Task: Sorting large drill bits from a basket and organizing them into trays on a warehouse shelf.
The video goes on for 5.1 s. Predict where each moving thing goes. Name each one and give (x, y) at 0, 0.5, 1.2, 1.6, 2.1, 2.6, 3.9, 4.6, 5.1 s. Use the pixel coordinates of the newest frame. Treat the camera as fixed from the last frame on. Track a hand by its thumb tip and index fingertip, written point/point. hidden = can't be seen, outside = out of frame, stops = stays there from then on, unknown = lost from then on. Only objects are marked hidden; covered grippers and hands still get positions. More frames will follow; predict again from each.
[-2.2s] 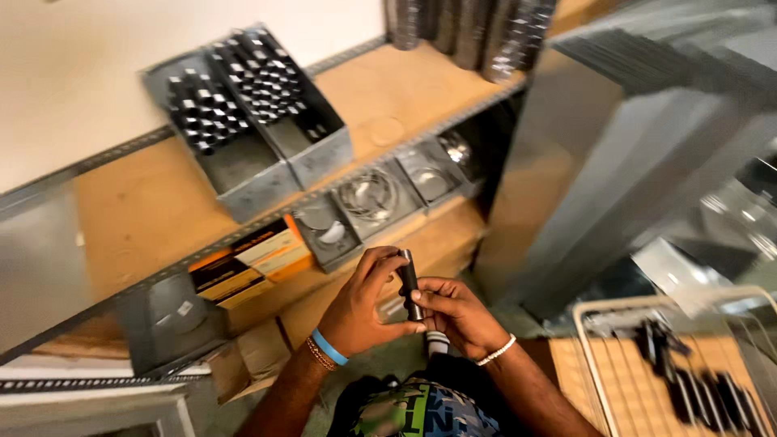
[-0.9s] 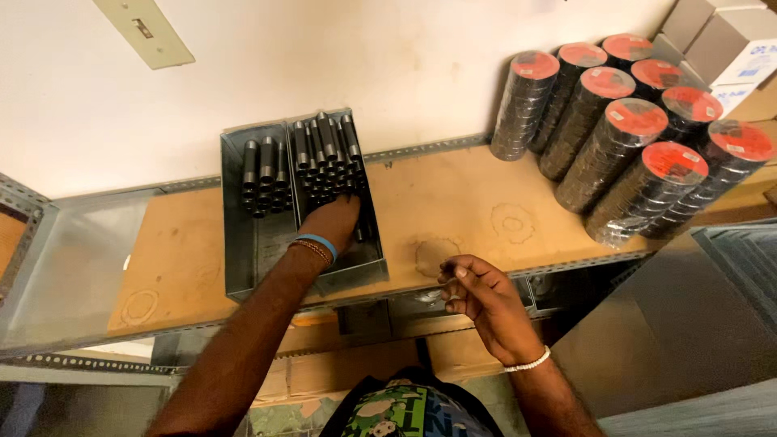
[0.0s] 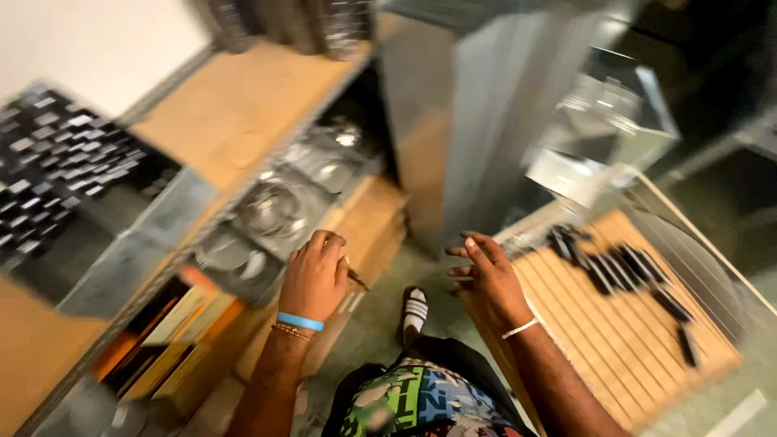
black threaded metal pipe: hidden (602, 281) (577, 276) (575, 274) (392, 297) (233, 303) outside hidden hidden
left hand: (343, 262)/(343, 247) (444, 292)/(443, 273) (458, 323)/(453, 305) (455, 331)/(444, 306) (423, 337)/(373, 270) (282, 320)/(202, 281) (32, 193)/outside (297, 244)/(284, 220) (431, 279)/(428, 254)
right hand: (469, 241)/(462, 235) (575, 293)/(589, 293) (575, 292)/(594, 292) (576, 293)/(578, 298) (407, 305)/(396, 316) (304, 296)/(291, 290) (269, 137)/(263, 143) (420, 231)/(418, 224) (552, 296)/(569, 289)

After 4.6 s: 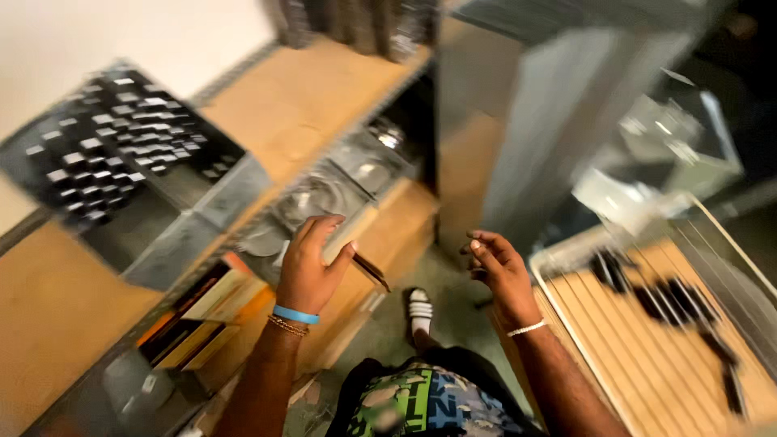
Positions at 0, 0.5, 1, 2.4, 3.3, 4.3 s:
black threaded metal pipe: (734, 391) (734, 391) (695, 369) (369, 312) (197, 159) hidden
left hand: (353, 244)/(343, 219) (483, 294)/(481, 269) (565, 328)/(560, 302) (394, 343)/(370, 290) (192, 188)/(193, 169) (365, 221)/(357, 211)
right hand: (475, 244)/(470, 236) (601, 326)/(618, 320) (687, 375)/(709, 377) (371, 314)/(380, 313) (315, 130)/(305, 132) (436, 196)/(436, 192)

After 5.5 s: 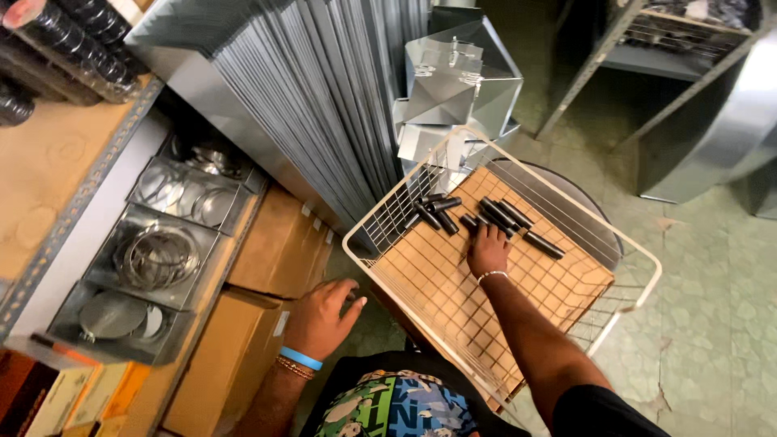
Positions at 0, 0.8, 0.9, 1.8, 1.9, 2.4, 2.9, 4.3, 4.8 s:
black threaded metal pipe: (471, 226) (415, 231) (365, 242) outside outside outside outside hidden hidden
black threaded metal pipe: (493, 223) (493, 223) (493, 223) (493, 223) (493, 223) (493, 223) (493, 223) (493, 223) (476, 230)
left hand: (361, 300)/(355, 288) (305, 325)/(291, 305) (292, 336)/(266, 300) outside outside outside outside (320, 279)/(306, 258) (320, 280)/(306, 267)
right hand: (472, 241)/(483, 224) (417, 247)/(417, 249) (374, 259)/(372, 255) (43, 357)/(43, 350) (36, 326)/(31, 326) (22, 263)/(22, 264) (35, 227)/(39, 233) (477, 246)/(490, 243) (492, 238)/(495, 227)

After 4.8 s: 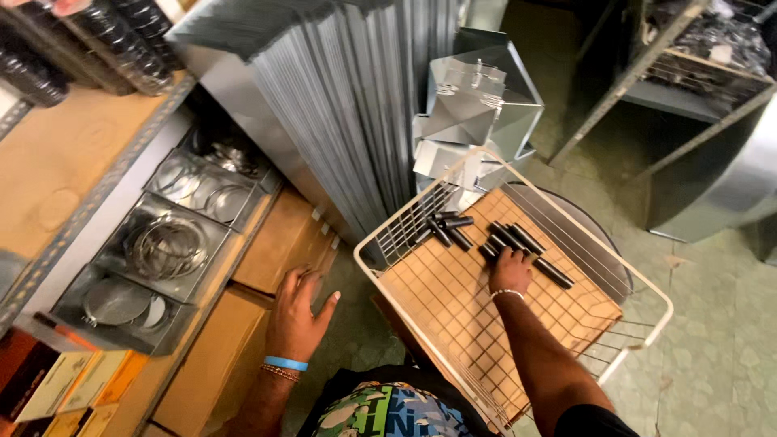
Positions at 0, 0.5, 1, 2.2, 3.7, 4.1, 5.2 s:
black threaded metal pipe: (489, 254) (399, 251) outside outside hidden hidden hidden
black threaded metal pipe: (458, 222) (458, 222) (458, 222) (458, 222) (458, 222) (452, 216) (129, 376)
left hand: (335, 293)/(322, 278) (254, 328)/(229, 304) (175, 395)/(117, 341) outside (318, 296)/(308, 274) (327, 304)/(314, 286) (205, 393)/(161, 333)
right hand: (504, 263)/(508, 253) (412, 260)/(411, 255) (141, 372)/(137, 370) (10, 236)/(11, 244) (450, 252)/(467, 245) (452, 229)/(450, 210) (192, 347)/(182, 345)

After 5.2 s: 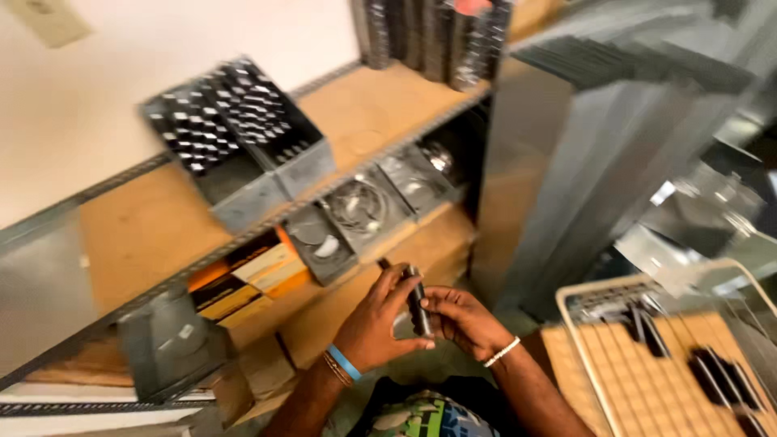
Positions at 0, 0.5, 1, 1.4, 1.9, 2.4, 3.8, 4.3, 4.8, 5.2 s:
black threaded metal pipe: (416, 301) (279, 217) (186, 111) (190, 108) hidden hidden hidden hidden hidden hidden
black threaded metal pipe: (719, 371) (719, 371) (719, 371) (719, 371) (719, 371) (719, 371) (707, 358) (646, 292) (401, 293) (235, 180)
left hand: (431, 347)/(420, 279) (305, 238)/(266, 182) (210, 132)/(172, 90) (210, 127)/(188, 100) (334, 200)/(324, 181) (471, 293)/(467, 269) (549, 353)/(540, 337) (509, 349)/(508, 306) (419, 339)/(404, 255) (274, 214)/(220, 159)
right hand: (422, 302)/(410, 296) (348, 228)/(339, 222) (334, 163)/(326, 164) (340, 146)/(330, 149) (398, 180)/(390, 181) (541, 299)/(546, 293) (666, 335)/(684, 344) (628, 292)/(636, 274) (405, 267)/(395, 249) (362, 196)/(351, 189)

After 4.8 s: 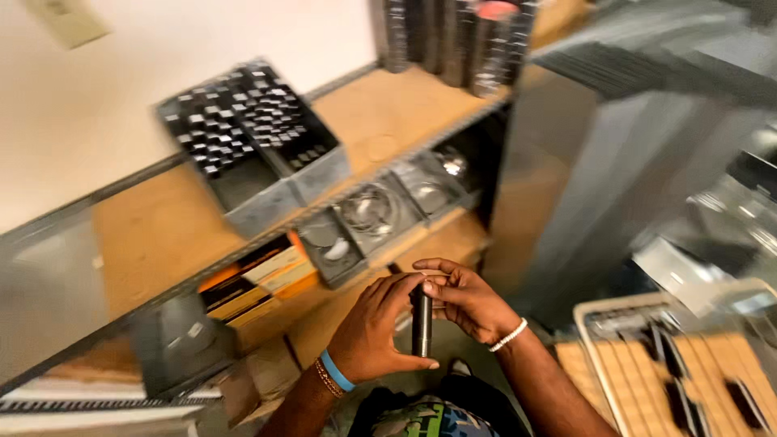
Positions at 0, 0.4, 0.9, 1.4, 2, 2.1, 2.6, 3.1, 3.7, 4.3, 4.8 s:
black threaded metal pipe: (421, 320) (250, 193) (177, 120) (174, 108) stops
black threaded metal pipe: (717, 422) (717, 422) (717, 422) (717, 422) (717, 422) (717, 422) (717, 422) (689, 412) (604, 337) (377, 288) (227, 131)
left hand: (438, 367)/(425, 278) (290, 228)/(237, 171) (202, 154)/(174, 112) (237, 152)/(217, 122) (420, 263)/(417, 234) (446, 280)/(446, 251) (544, 360)/(549, 335) (581, 378)/(579, 350) (524, 368)/(524, 322) (401, 335)/(383, 262) (273, 173)/(230, 124)
right hand: (424, 288)/(413, 268) (381, 212)/(368, 203) (354, 146)/(344, 145) (374, 132)/(359, 138) (514, 263)/(512, 259) (549, 288)/(551, 286) (653, 391)/(679, 395) (673, 424)/(682, 417) (578, 345)/(576, 342) (386, 303)/(387, 301) (351, 193)/(344, 190)

